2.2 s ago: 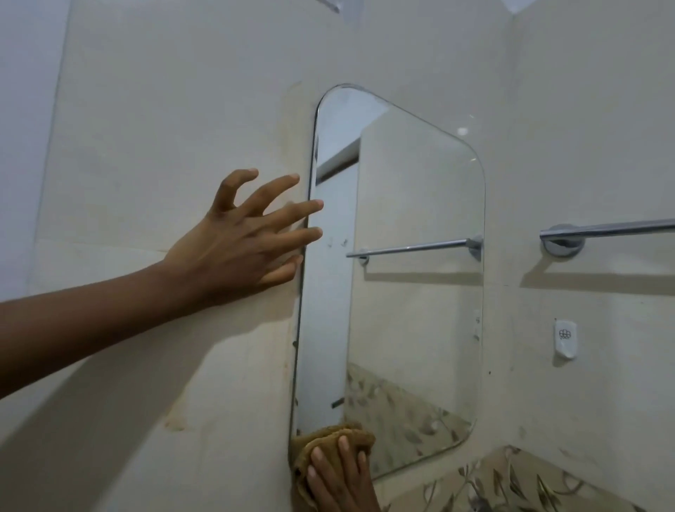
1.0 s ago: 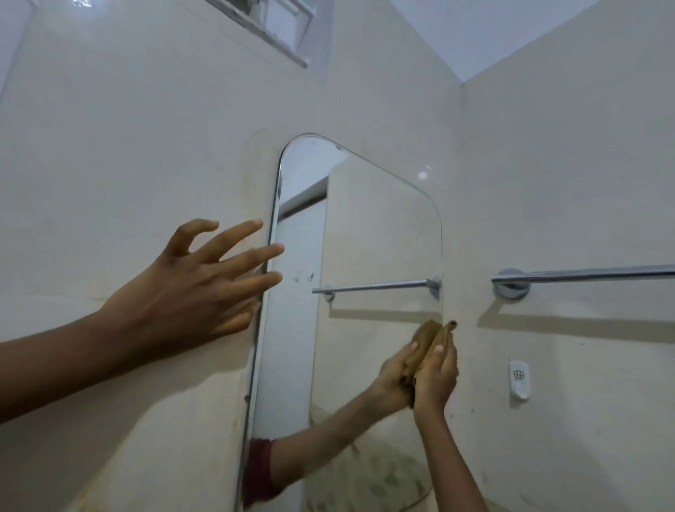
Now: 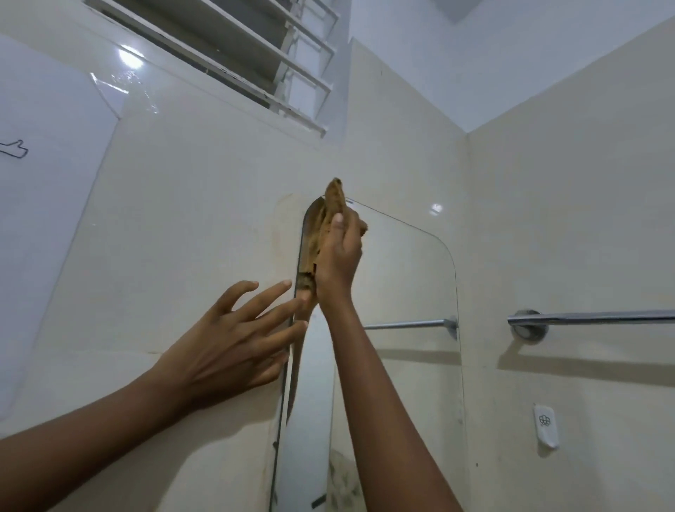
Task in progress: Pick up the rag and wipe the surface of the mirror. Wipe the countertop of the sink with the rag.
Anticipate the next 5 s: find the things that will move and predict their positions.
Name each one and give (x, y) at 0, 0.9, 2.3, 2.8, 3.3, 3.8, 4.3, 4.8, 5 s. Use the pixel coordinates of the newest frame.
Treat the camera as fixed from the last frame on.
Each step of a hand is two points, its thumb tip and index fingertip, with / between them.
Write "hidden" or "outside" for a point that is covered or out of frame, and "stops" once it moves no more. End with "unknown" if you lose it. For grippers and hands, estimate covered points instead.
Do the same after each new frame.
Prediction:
brown rag: (332, 211) outside outside outside outside outside outside outside outside
left hand: (282, 346)/(288, 319) outside outside outside outside outside outside outside outside
right hand: (340, 215)/(330, 207) outside outside outside outside outside outside outside outside

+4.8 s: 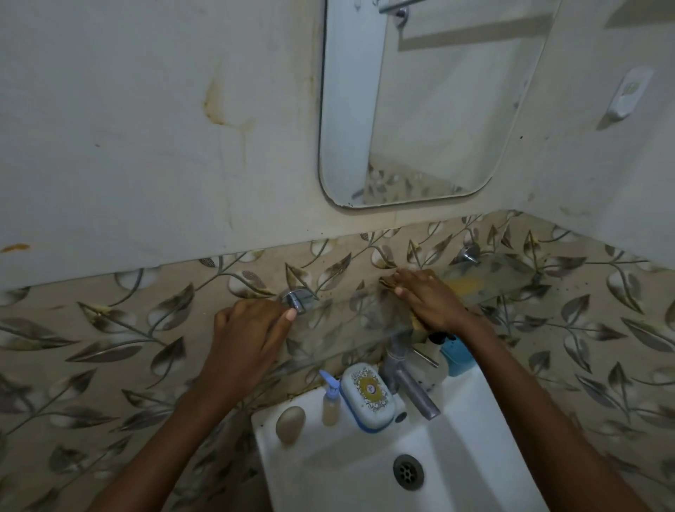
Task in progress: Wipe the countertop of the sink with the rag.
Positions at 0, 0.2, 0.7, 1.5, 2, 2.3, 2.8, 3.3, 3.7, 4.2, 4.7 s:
brown rag: (417, 296) (438, 301) (448, 300) (474, 274) (500, 265) (498, 259) (501, 269) (459, 286) (500, 259) (474, 274) (454, 281)
right hand: (398, 287)/(394, 270) (426, 295)/(412, 277) (436, 297)/(423, 280) (463, 268)/(459, 258) (488, 259)/(486, 263) (486, 257)/(488, 252) (472, 267)/(483, 262) (450, 288)/(437, 272) (490, 250)/(490, 256) (455, 268)/(460, 269) (435, 272)/(432, 261)

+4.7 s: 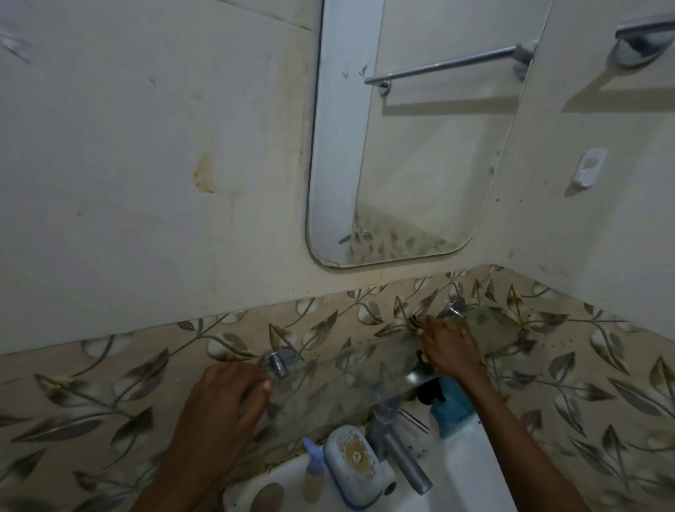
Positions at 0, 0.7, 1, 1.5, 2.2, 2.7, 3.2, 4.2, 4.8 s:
brown rag: (441, 338) (405, 369) (382, 357) (339, 377) (326, 403) (265, 405) (287, 402) (370, 360) (391, 348)
left hand: (266, 383)/(269, 385) (259, 382)/(264, 367) (255, 381)/(262, 359) (241, 377)/(259, 359) (229, 375)/(248, 350) (188, 384)/(221, 360) (166, 384)/(196, 359) (243, 372)/(265, 354) (254, 380)/(276, 367)
right hand: (422, 328)/(418, 316) (391, 380)/(374, 354) (351, 358)/(339, 339) (312, 379)/(297, 358) (316, 391)/(302, 371) (206, 407)/(195, 390) (228, 400)/(226, 390) (355, 354)/(346, 343) (376, 345)/(366, 335)

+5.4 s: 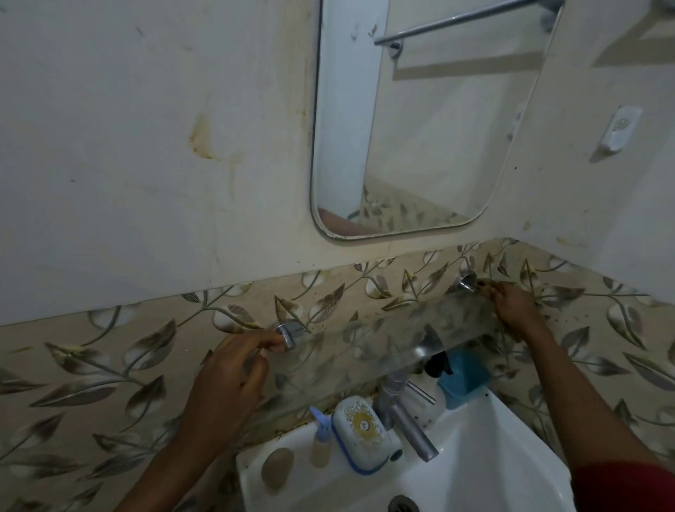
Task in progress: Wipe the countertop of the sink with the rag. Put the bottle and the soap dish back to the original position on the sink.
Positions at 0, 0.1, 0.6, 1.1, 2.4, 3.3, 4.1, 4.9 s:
brown rag: (500, 296) (501, 290) (405, 361) (357, 479) (147, 485) (481, 448) (462, 362) (442, 412)
left hand: (263, 352)/(283, 340) (264, 351)/(283, 341) (265, 352)/(283, 341) (249, 344)/(270, 319) (139, 316)/(167, 300) (341, 487)/(360, 495) (317, 483)/(343, 483) (286, 485)/(272, 427)
right hand: (493, 291)/(492, 293) (492, 285)/(494, 293) (400, 341)/(393, 337) (388, 381)/(352, 381) (171, 419)/(145, 442) (479, 400)/(472, 391) (463, 353)/(466, 355) (465, 457)/(457, 444)

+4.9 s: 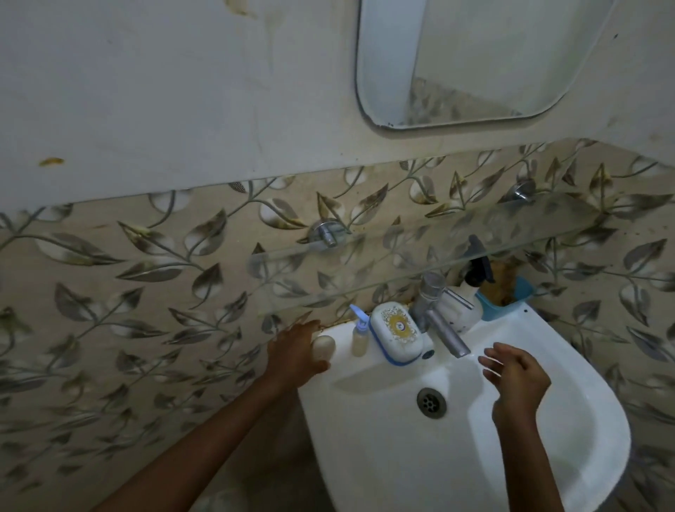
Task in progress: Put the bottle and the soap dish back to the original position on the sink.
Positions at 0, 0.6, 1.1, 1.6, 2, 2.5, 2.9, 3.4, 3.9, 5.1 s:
beige squeeze bottle: (322, 348) (330, 319) (281, 239) (285, 243) (284, 239) stops
small clear bottle with blue pump: (361, 333) (373, 333) (362, 330) (435, 251) (374, 220) (365, 217) stops
white and blue soap dish: (398, 333) (398, 333) (398, 333) (398, 333) (398, 333) (398, 333) (393, 332) (407, 334) (490, 233) (437, 231)
white spray bottle with black trigger: (462, 302) (462, 302) (462, 302) (462, 302) (462, 302) (462, 302) (462, 302) (462, 302) (462, 302) (472, 291)
left hand: (328, 365)/(315, 321) (343, 330)/(337, 308) (291, 239)/(287, 223) (297, 263)/(288, 221) (295, 263)/(283, 225) (298, 265)/(270, 207) (290, 265)/(252, 205) (285, 271)/(241, 209) (286, 264)/(255, 208) (297, 268)/(271, 217)
right hand: (498, 355)/(491, 345) (363, 344)/(368, 321) (353, 341)/(366, 327) (403, 263)/(423, 266) (359, 227)/(373, 229) (370, 236)/(405, 195) (394, 351)/(412, 330) (395, 358)/(434, 327) (470, 257)/(515, 228) (474, 291)/(486, 280)

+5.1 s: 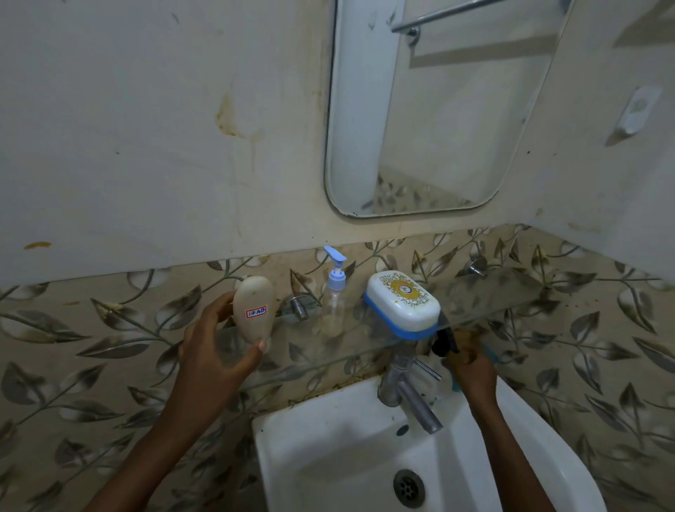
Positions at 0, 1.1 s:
white spray bottle with black trigger: (440, 361) (546, 289)
left hand: (267, 344)/(245, 294) (266, 335)/(235, 273)
right hand: (442, 361)/(452, 350) (586, 248)/(590, 245)

